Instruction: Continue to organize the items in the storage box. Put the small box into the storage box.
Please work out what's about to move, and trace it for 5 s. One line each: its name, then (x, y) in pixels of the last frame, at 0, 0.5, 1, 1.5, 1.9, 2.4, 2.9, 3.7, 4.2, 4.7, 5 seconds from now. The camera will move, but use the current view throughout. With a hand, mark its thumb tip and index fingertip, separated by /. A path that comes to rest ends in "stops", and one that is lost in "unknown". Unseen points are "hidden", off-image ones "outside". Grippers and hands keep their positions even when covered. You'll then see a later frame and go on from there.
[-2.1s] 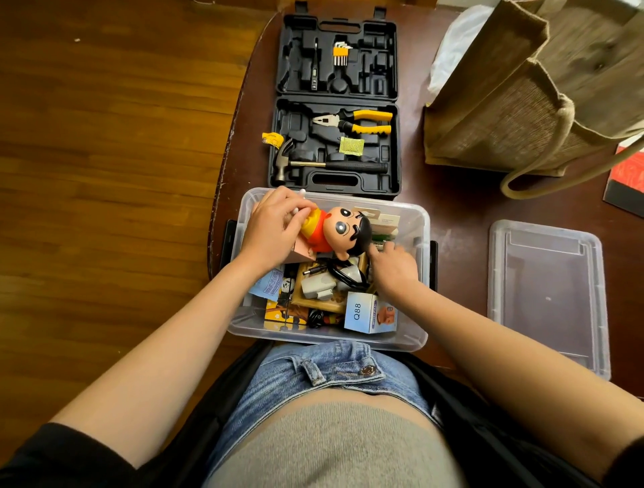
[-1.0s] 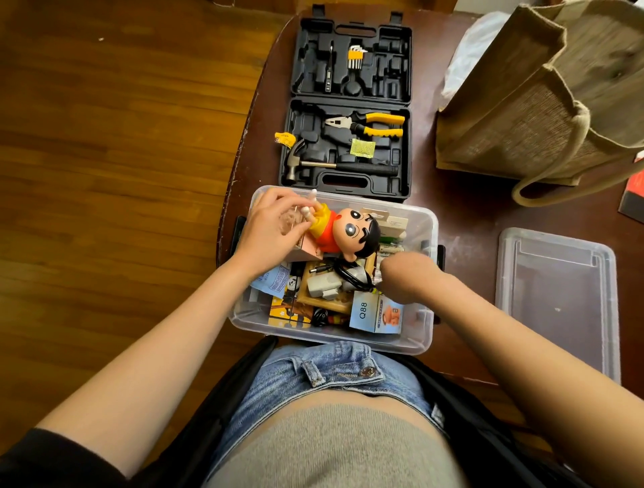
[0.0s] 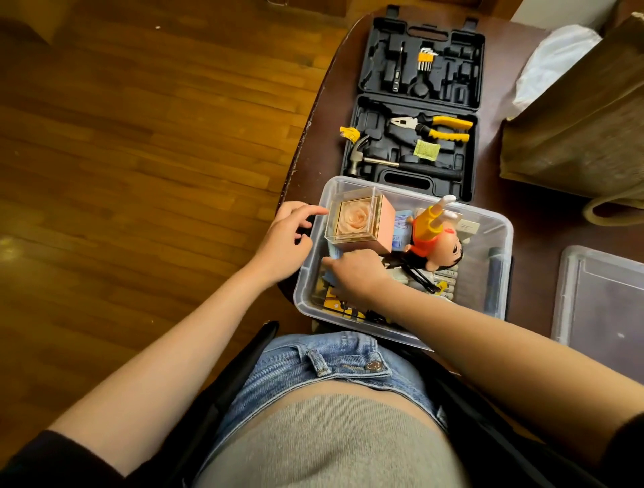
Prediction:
pink rose box with clear lid: (361, 221) (368, 219) (367, 222) (369, 222) (367, 222) (368, 222) (367, 224) (371, 223) (366, 224) (366, 230) (367, 243)
blue wet wipe packet: (332, 264) (341, 254) (372, 295) (338, 305) stops
yellow and blue panda box: (340, 304) (340, 304) (340, 304) (329, 290) (324, 288) (327, 291) (325, 292) (334, 289) (329, 298) (335, 296) (335, 296)
wooden picture frame: (379, 284) (379, 284) (379, 284) hidden hidden hidden hidden (390, 275) (381, 270) (391, 284) (398, 293)
left hand: (302, 235)/(325, 210) (322, 235)/(356, 214) (342, 220)/(371, 193) (354, 240)/(378, 193) (359, 237)/(374, 190) (368, 234)/(376, 192) (366, 235)/(374, 198) (365, 230)/(368, 200) (364, 231)/(367, 202) (363, 252)/(367, 192) (362, 266)/(364, 210)
right hand: (330, 274)/(323, 259) (353, 276)/(347, 271) (358, 292)/(371, 290) (326, 284)/(334, 287) (327, 285)/(336, 256) (328, 293)/(333, 265) (319, 293)/(336, 270) (322, 292)/(351, 271) (315, 278)/(335, 277) (347, 278)/(347, 286) (382, 276)/(374, 288)

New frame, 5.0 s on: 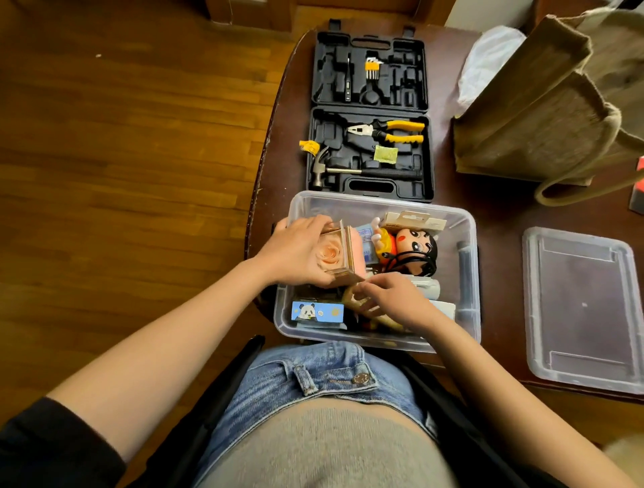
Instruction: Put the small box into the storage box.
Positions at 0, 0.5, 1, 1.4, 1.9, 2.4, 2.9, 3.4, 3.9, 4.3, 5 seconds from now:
pink rose box with clear lid: (340, 254) (335, 264) (312, 208) (302, 192) (323, 190) (326, 192) (327, 192) (327, 193) (333, 197) stops
blue wet wipe packet with cartoon print: (366, 242) (353, 235) (336, 255) (334, 279) (325, 294) stops
bunch of white batteries: hidden hidden hidden (319, 240) (319, 240) (319, 240) (319, 241) (320, 242) (321, 243) (320, 241) (346, 243)
left hand: (339, 277)/(333, 222) (327, 295)/(325, 234) (301, 209)/(293, 195) (287, 189)/(289, 182) (306, 187)/(290, 175) (310, 191)/(295, 174) (311, 190)/(295, 174) (310, 191)/(293, 174) (316, 199)/(292, 176) stops
right hand: (359, 285)/(353, 298) (362, 225)/(370, 245) (345, 242)/(344, 244) (320, 272)/(336, 275) (338, 256)/(345, 252) (329, 265)/(322, 272) (307, 245)/(298, 235) (311, 261)/(309, 252) (334, 269)/(311, 248) (321, 259)/(323, 256) (309, 227)/(306, 217)

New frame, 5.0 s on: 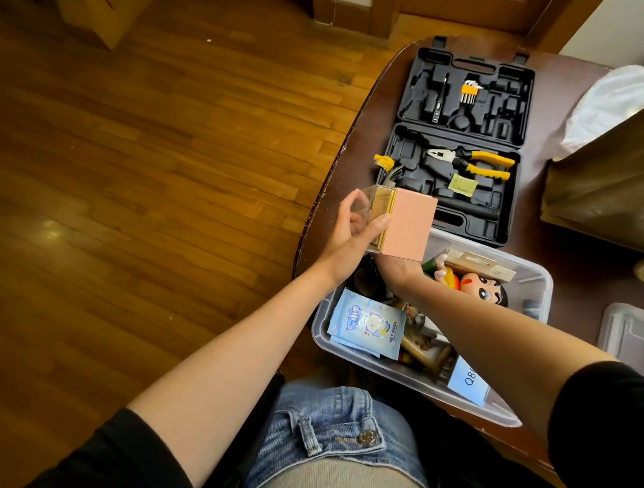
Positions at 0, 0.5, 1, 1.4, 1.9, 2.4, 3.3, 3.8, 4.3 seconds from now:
cartoon boy doll: (475, 289) (475, 289) (475, 289) (444, 282) (410, 273) (406, 274) (406, 275) (400, 277) (397, 275)
pink rose box with clear lid: (399, 222) (390, 243) (401, 279) (375, 275) stops
white plug adapter: (441, 329) (441, 329) (441, 329) (441, 329) (455, 329) (448, 332) (451, 333) (442, 338) (440, 338)
bunch of white batteries: (400, 270) (428, 282) (524, 301) (503, 293) (508, 295) hidden hidden hidden hidden
left hand: (385, 217)/(363, 191) (388, 240)/(360, 198) (412, 303)/(420, 240) (459, 278)/(464, 250) (467, 339)/(466, 308) (466, 340)/(464, 312) (464, 337)/(464, 317) (458, 329)/(465, 320) (454, 334)/(463, 328)
right hand: (365, 243)/(365, 232) (417, 287)/(416, 290) (509, 299)/(517, 317) (479, 289)/(470, 306) (508, 306)/(509, 315) (484, 305)/(480, 304) (489, 299)/(479, 304) (478, 322)/(473, 320) (474, 329)/(466, 323)

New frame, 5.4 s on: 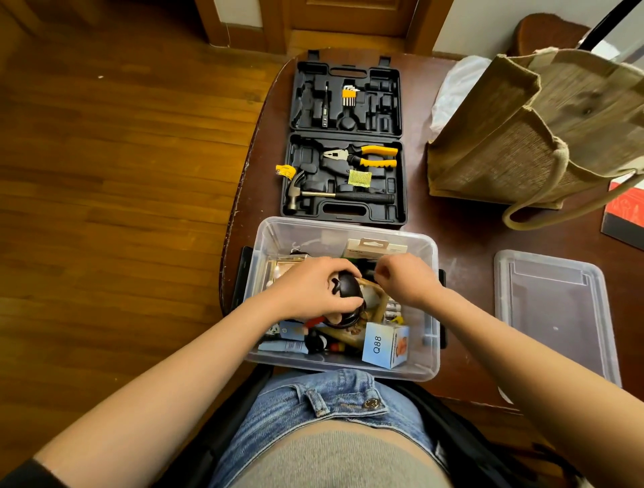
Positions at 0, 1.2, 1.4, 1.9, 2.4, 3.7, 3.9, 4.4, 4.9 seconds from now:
cartoon boy doll: (340, 300) (332, 324) stops
pink rose box with clear lid: (283, 268) (292, 281) (292, 274) (265, 229) (266, 229) (272, 228) (295, 251) (315, 281) (292, 265)
wooden picture frame: (362, 314) hidden hidden (355, 288) stops
white battery: hidden hidden hidden hidden hidden (316, 256) (368, 264) (386, 276) (383, 282)
left hand: (361, 301)/(364, 278) (290, 273)/(304, 243) (303, 273)/(312, 230) (247, 210)/(265, 208) (244, 213)/(264, 211) (256, 211)/(266, 208) (294, 232)/(289, 217) (316, 256)/(323, 243) (376, 286)/(373, 275)
right hand: (382, 271)/(381, 281) (294, 285)/(298, 256) (304, 270)/(303, 239) (319, 261)/(323, 270) (311, 272)/(311, 276) (312, 266)/(318, 272) (364, 272)/(372, 279) (384, 288)/(388, 296) (394, 299)/(389, 286)

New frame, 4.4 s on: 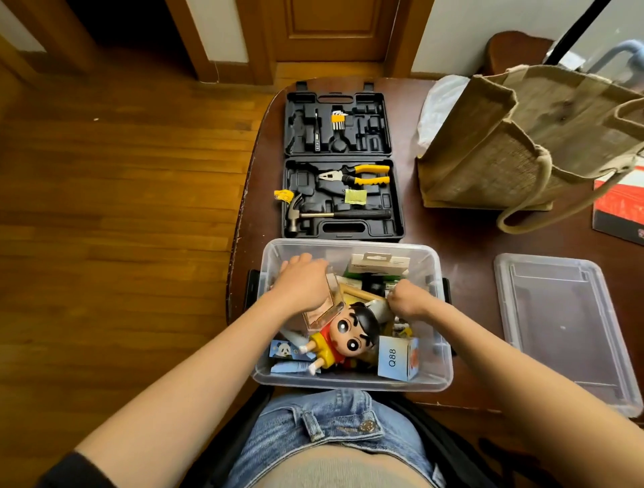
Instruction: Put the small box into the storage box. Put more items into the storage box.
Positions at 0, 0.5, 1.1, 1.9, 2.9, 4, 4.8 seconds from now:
pink rose box with clear lid: (322, 300) (297, 287) (297, 287) (297, 287) (297, 287) (318, 289) (289, 257)
wooden picture frame: (360, 299) (360, 299) (360, 299) (360, 299) (364, 305) (363, 307) (359, 318)
white plug adapter: (378, 309) (372, 303) (370, 307) (370, 308) (381, 326) (368, 314) (368, 314)
left hand: (321, 275)/(327, 263) (382, 300)/(378, 289) (374, 304)/(370, 285) (372, 304)/(370, 284) (377, 318)/(367, 328) (320, 306)/(327, 255) (265, 248)/(262, 239)
right hand: (390, 301)/(394, 309) (401, 312)/(395, 299) (399, 295)/(399, 297) (398, 307)/(396, 310) (379, 283)/(381, 297) (371, 289)/(382, 294) (326, 292)/(327, 299)

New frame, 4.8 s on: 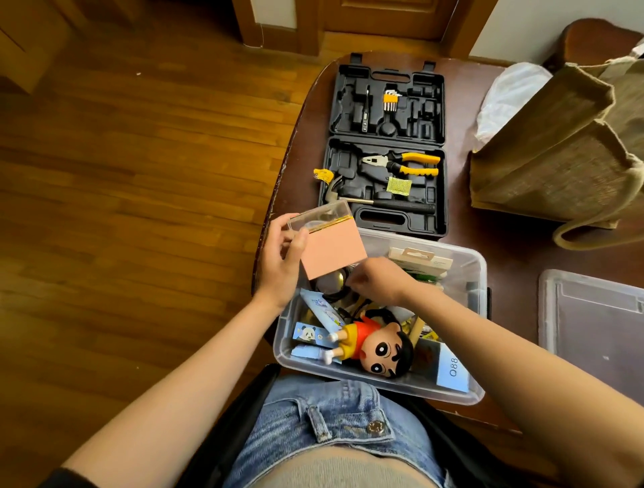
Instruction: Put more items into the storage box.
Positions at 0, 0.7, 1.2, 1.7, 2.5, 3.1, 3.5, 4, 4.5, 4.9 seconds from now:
pink rose box with clear lid: (328, 241) (321, 236) (323, 239) (333, 252) (349, 289) (350, 289) (348, 289) (347, 266) (341, 264) (349, 268)
wooden picture frame: (387, 314) (399, 305) (399, 305) (399, 305) (399, 305) (399, 305) (399, 305) (394, 309) (403, 317) (403, 327)
left hand: (308, 230)/(303, 219) (291, 224)/(301, 218) (293, 225)/(302, 218) (308, 237)/(310, 221) (354, 299)/(345, 261) (354, 297)/(344, 260) (354, 297)/(344, 260) (346, 287)/(339, 250) (338, 275)/(326, 239) (346, 295)/(338, 257)
right hand: (358, 282)/(358, 290) (343, 296)/(340, 290) (344, 298)/(343, 295) (372, 278)/(380, 274) (440, 309)/(435, 306) (444, 310)/(440, 310) (435, 313)/(431, 308) (394, 288)/(401, 290) (385, 289)/(394, 301) (378, 296)/(381, 319)

